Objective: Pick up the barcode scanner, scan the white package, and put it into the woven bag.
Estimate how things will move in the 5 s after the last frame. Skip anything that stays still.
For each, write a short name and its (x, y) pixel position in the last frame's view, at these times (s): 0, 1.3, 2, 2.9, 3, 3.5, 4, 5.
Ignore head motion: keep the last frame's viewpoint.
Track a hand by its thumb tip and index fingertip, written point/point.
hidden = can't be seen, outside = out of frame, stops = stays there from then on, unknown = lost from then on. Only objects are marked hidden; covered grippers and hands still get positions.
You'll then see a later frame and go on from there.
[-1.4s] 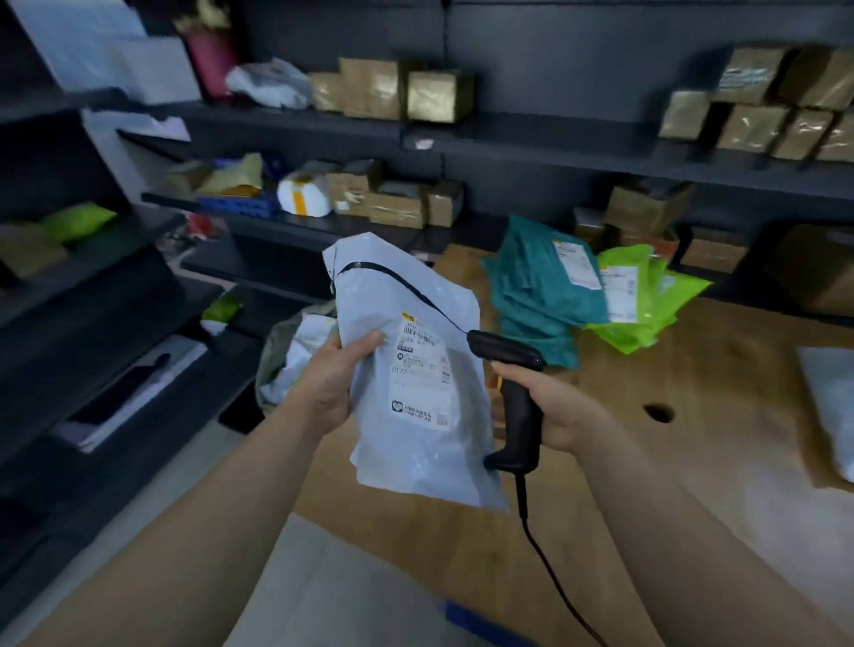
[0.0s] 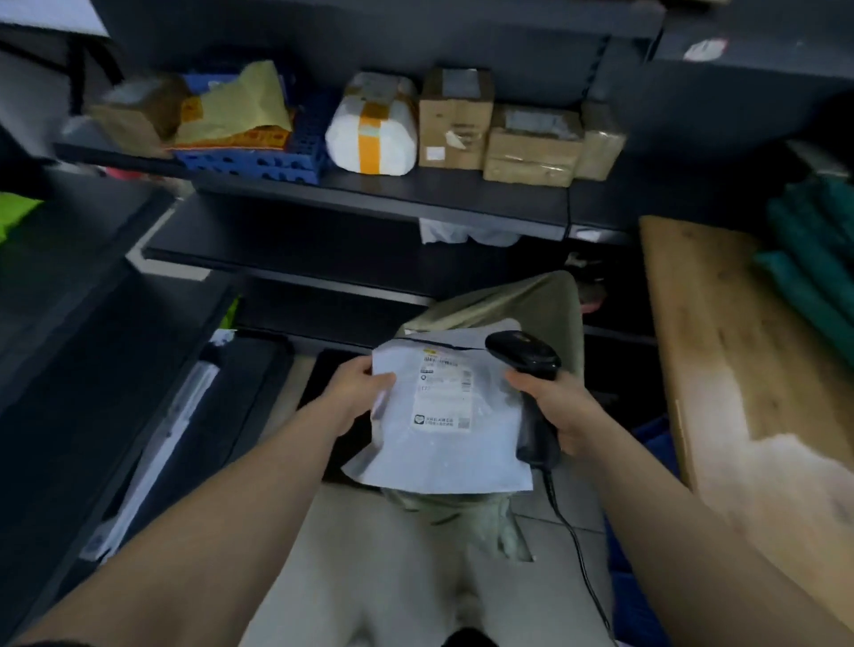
black barcode scanner: (534, 390) (509, 383) (521, 388) outside outside hidden hidden outside
olive woven bag: (500, 360) (491, 364) (487, 380) (493, 390) stops
left hand: (392, 378)/(394, 366) (387, 347)/(389, 341) (403, 375)/(403, 379) outside outside outside outside outside
right hand: (501, 374)/(505, 380) (494, 367)/(501, 377) (497, 378)/(499, 384) outside outside unknown

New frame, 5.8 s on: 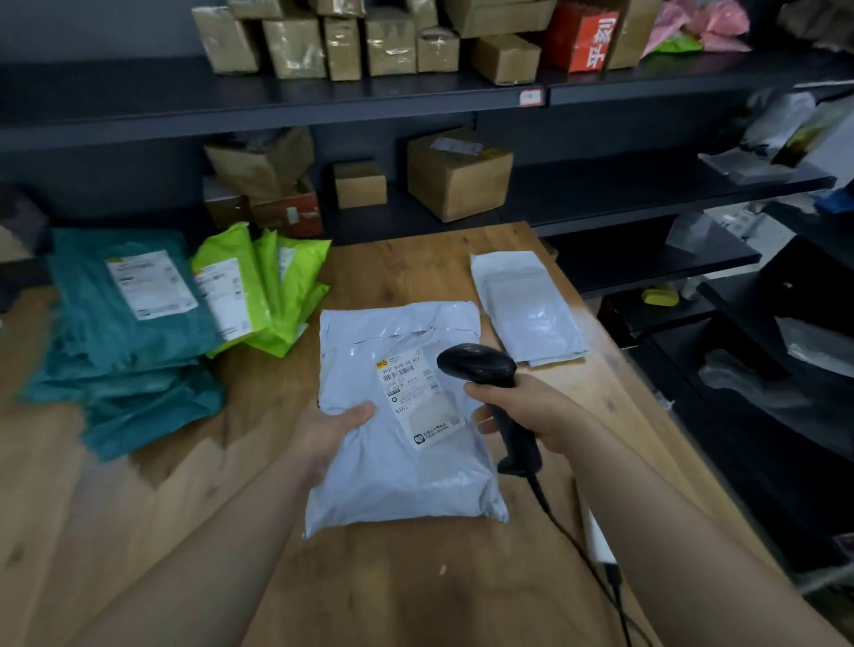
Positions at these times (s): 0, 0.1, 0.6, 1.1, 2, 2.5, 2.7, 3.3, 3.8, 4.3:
black barcode scanner: (499, 398) (473, 414) (404, 482) (396, 493) (416, 498) (317, 514) (189, 560) outside outside outside
plump white package: (403, 416) (376, 430) (324, 478) (322, 481) (314, 489) (194, 570) outside outside outside outside
left hand: (377, 408)/(360, 397) (350, 424)/(336, 410) (291, 467)/(275, 445) (288, 470)/(274, 448) (287, 475)/(275, 449) (157, 557)/(149, 531) outside outside outside outside
right hand: (464, 387)/(470, 392) (433, 405)/(439, 407) (356, 462)/(374, 480) (344, 476)/(368, 496) (359, 475)/(383, 493) (261, 498)/(277, 508) (123, 547)/(144, 550) outside outside outside

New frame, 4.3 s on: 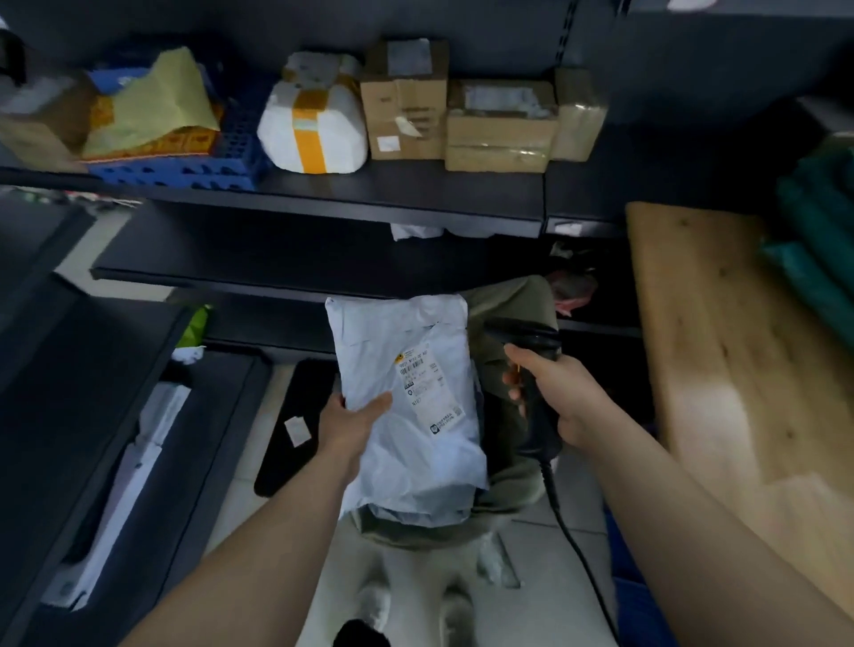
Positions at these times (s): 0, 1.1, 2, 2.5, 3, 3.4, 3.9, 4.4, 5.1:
black barcode scanner: (535, 380) (467, 435) (471, 427) (590, 505) outside hidden hidden outside outside
plump white package: (407, 404) (428, 441) (428, 441) (428, 441) (428, 441) hidden hidden hidden hidden
olive woven bag: (480, 420) (501, 415) (463, 413) (444, 428) (607, 493) stops
left hand: (393, 393)/(365, 384) (390, 454)/(386, 446) (340, 426)/(345, 429) (416, 395)/(415, 383) outside outside outside outside outside
right hand: (502, 349)/(507, 367) (443, 413)/(448, 428) (443, 394)/(448, 408) (547, 454)/(549, 468) outside unknown

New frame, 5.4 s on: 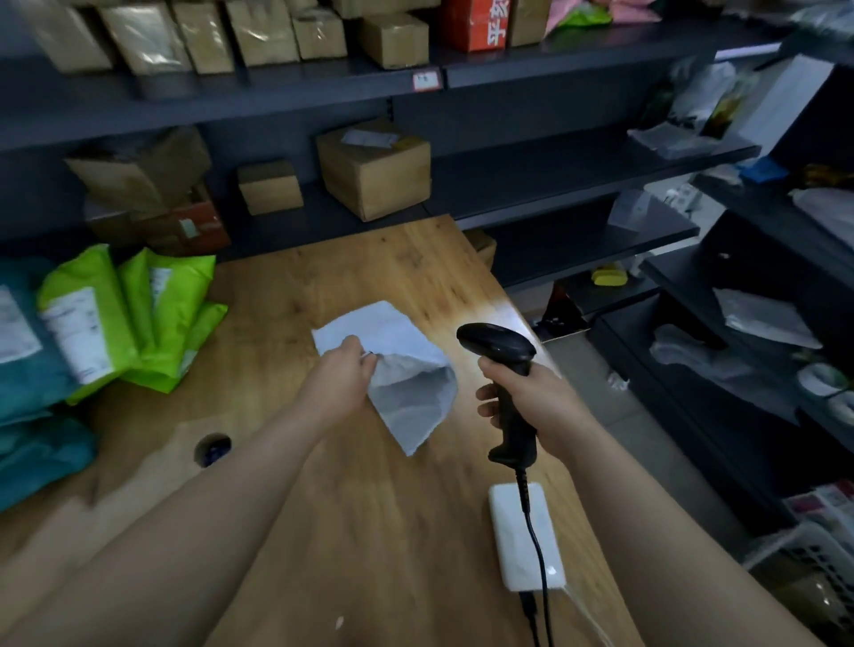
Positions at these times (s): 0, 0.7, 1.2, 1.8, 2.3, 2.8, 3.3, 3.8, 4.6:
black barcode scanner: (510, 384) (296, 483) (217, 595) outside outside outside outside outside outside
flat white package: (394, 370) (198, 573) (175, 613) (191, 601) (199, 597) (193, 599) (189, 604) (185, 606) outside
left hand: (370, 349)/(357, 363) outside outside outside/(56, 636) outside/(59, 641) outside outside outside outside
right hand: (479, 362)/(479, 367) (243, 475)/(264, 469) (156, 602)/(187, 584) outside outside outside outside outside outside

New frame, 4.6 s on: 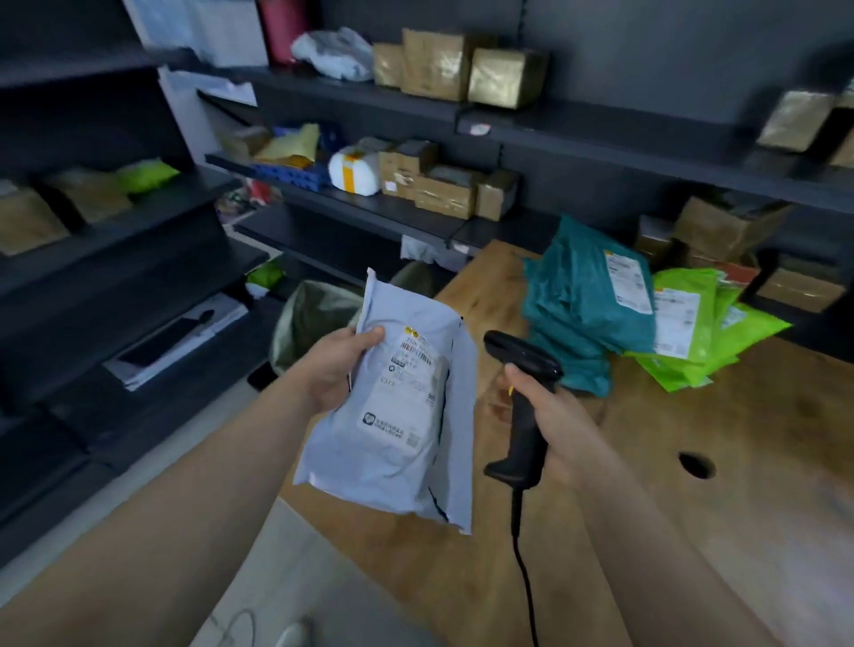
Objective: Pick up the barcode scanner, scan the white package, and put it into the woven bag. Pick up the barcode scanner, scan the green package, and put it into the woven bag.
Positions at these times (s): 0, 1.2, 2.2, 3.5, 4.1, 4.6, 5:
black barcode scanner: (524, 403) (316, 280) (364, 324) (319, 434) (653, 408) (686, 307) (663, 311)
flat white package: (398, 404) (271, 292) (346, 330) (346, 330) hidden hidden hidden
olive woven bag: (327, 320) (327, 320) (368, 333) (356, 309) stops
left hand: (385, 334)/(396, 341) (252, 236)/(259, 243) (306, 302)/(308, 297) (332, 336)/(354, 337) (530, 320)/(530, 315) (601, 284)/(575, 286) (616, 283)/(585, 293)
right hand: (504, 369)/(496, 384) (306, 256)/(310, 279) (360, 306)/(370, 325) (326, 399)/(326, 419) (628, 374)/(625, 391) (664, 286)/(667, 298) (643, 289)/(645, 294)

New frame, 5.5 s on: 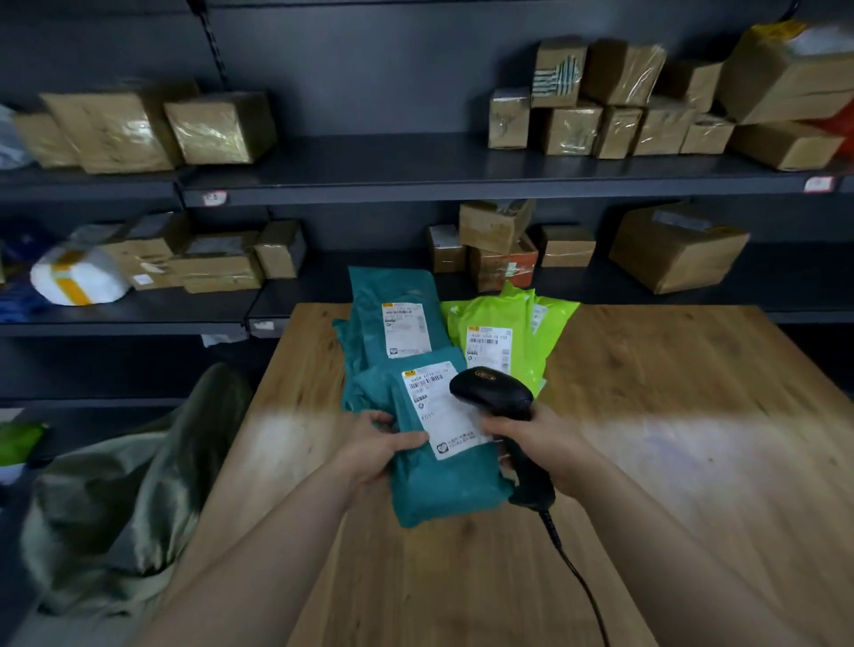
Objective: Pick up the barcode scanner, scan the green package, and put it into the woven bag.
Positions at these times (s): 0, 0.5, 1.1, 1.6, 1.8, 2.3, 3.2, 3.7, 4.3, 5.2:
black barcode scanner: (511, 427) (564, 529) (580, 532) (337, 517) (163, 550) outside (123, 497) (171, 515) (36, 537) outside
teal green package: (438, 434) (432, 494) (430, 494) (236, 528) (77, 562) outside (124, 506) (172, 512) (172, 512) hidden
olive woven bag: (127, 500) (127, 500) (127, 500) (127, 500) (127, 500) (127, 500) (160, 477) (199, 478) (60, 489) outside
left hand: (428, 439)/(399, 421) (436, 530)/(409, 489) (437, 527)/(403, 488) (200, 541)/(194, 532) (12, 584)/(20, 572) outside (73, 496)/(84, 497) (130, 506)/(140, 506) (31, 487)/(51, 486) (228, 550)/(243, 529)
right hand: (475, 424)/(478, 421) (517, 520)/(519, 517) (531, 519)/(533, 512) (290, 501)/(299, 506) (95, 537)/(124, 535) outside (91, 493)/(122, 494) (153, 508)/(173, 509) (31, 517)/(28, 532) outside

